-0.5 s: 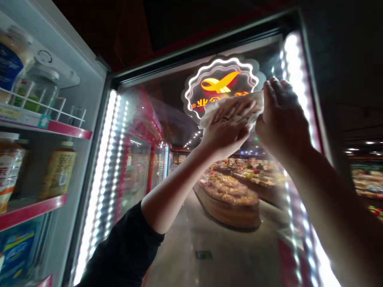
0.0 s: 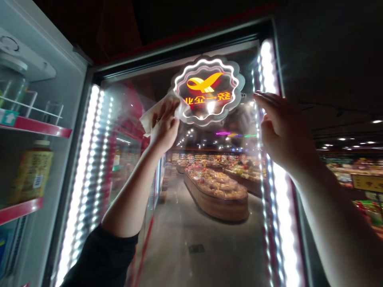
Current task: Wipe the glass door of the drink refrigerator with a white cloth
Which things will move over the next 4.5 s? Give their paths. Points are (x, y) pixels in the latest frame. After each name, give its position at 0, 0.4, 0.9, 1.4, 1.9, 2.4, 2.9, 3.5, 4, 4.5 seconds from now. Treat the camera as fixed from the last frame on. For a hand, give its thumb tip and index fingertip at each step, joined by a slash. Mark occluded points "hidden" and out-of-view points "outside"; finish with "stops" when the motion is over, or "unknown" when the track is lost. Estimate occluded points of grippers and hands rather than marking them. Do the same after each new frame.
white cloth: (160, 113) (237, 155) (232, 114) (178, 127) (169, 148) (131, 143) (102, 133) (129, 105) (133, 116) (95, 145)
red-framed glass refrigerator door with neon logo: (180, 219) (178, 214) (181, 210) (187, 227) (182, 240) (138, 235) (123, 227) (120, 222) (148, 217) (132, 213)
left hand: (178, 117)/(185, 101) (240, 168)/(260, 152) (237, 130)/(253, 113) (193, 138)/(198, 120) (176, 160)/(181, 143) (139, 151)/(143, 135) (105, 130)/(109, 121) (132, 110)/(137, 98) (141, 124)/(146, 110) (101, 150)/(104, 139)
right hand: (264, 119)/(250, 96) (277, 121)/(258, 96) (267, 126)/(249, 100) (234, 139)/(228, 112) (217, 156)/(214, 129) (170, 152)/(165, 127) (165, 150)/(158, 123) (168, 147)/(160, 124) (171, 145)/(170, 125) (170, 160)/(155, 141)

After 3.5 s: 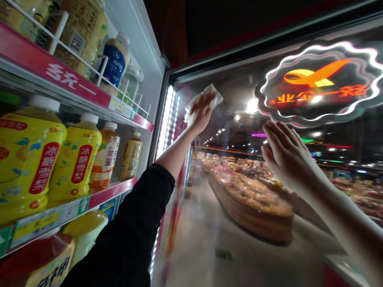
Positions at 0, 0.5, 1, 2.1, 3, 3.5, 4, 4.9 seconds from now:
white cloth: (203, 102) (210, 113) (171, 138) (200, 188) (357, 271) (326, 153) outside (284, 226)
red-framed glass refrigerator door with neon logo: (215, 215) (240, 217) (228, 210) (272, 233) (279, 223) (292, 224) (317, 258) (313, 275)
left hand: (208, 107)/(211, 95) (219, 121)/(223, 107) (177, 144)/(177, 133) (222, 205)/(223, 184) (361, 272)/outside (350, 188)/(369, 162) outside (293, 248)/(301, 228)
right hand: (262, 147)/(265, 121) (260, 145)/(262, 122) (263, 162)/(257, 140) (316, 218)/(309, 194) outside outside outside outside

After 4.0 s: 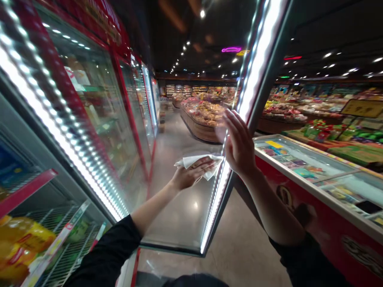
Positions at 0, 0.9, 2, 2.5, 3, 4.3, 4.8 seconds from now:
white cloth: (200, 165) (173, 118) (56, 110) (142, 158) hidden (196, 182) (205, 207)
red-framed glass refrigerator door with neon logo: (168, 128) (157, 138) (110, 135) (99, 136) (98, 140) (178, 166) (171, 159)
left hand: (201, 169)/(215, 163) (178, 132)/(185, 116) (69, 116)/(66, 104) (143, 166)/(148, 155) unknown
right hand: (231, 137)/(226, 115) (212, 139)/(210, 117) (154, 131)/(135, 105) (129, 140)/(102, 120) (130, 143)/(106, 124) (224, 176)/(212, 170) (211, 188)/(202, 181)

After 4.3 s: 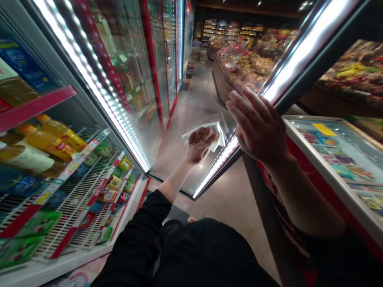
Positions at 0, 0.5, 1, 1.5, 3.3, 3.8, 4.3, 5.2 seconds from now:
white cloth: (205, 136) (206, 162) (129, 108) (151, 129) hidden (160, 140) (165, 141) (194, 176)
red-framed glass refrigerator door with neon logo: (183, 92) (177, 86) (168, 73) (154, 95) (152, 142) (169, 147) (170, 153) (177, 157)
left hand: (207, 145)/(214, 134) (209, 169)/(217, 162) (136, 111)/(137, 107) (158, 135)/(155, 125) unknown
right hand: (240, 124)/(228, 102) (219, 138)/(210, 121) (204, 140)/(198, 127) (181, 149)/(173, 142) (172, 156)/(167, 154) (175, 157)/(168, 154) (198, 167)/(193, 168) (207, 179)/(204, 178)

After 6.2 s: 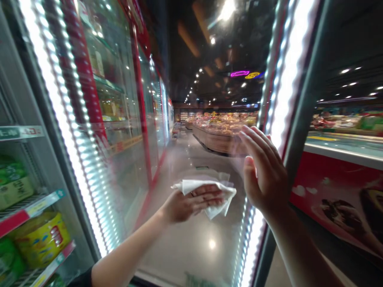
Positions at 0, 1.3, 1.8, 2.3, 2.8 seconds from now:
white cloth: (206, 196) (107, 137) (107, 140) (97, 168) (89, 157)
red-framed glass refrigerator door with neon logo: (171, 56) (83, 15) (67, 59) (99, 64) (119, 59)
left hand: (202, 203)/(220, 199) (130, 153)/(132, 136) (113, 147)/(114, 134) (115, 180)/(112, 166) (100, 162)/(108, 149)
right hand: (248, 159)/(240, 131) (189, 160)/(165, 129) (162, 165)/(135, 142) (169, 185)/(147, 168) (182, 196)/(158, 177)

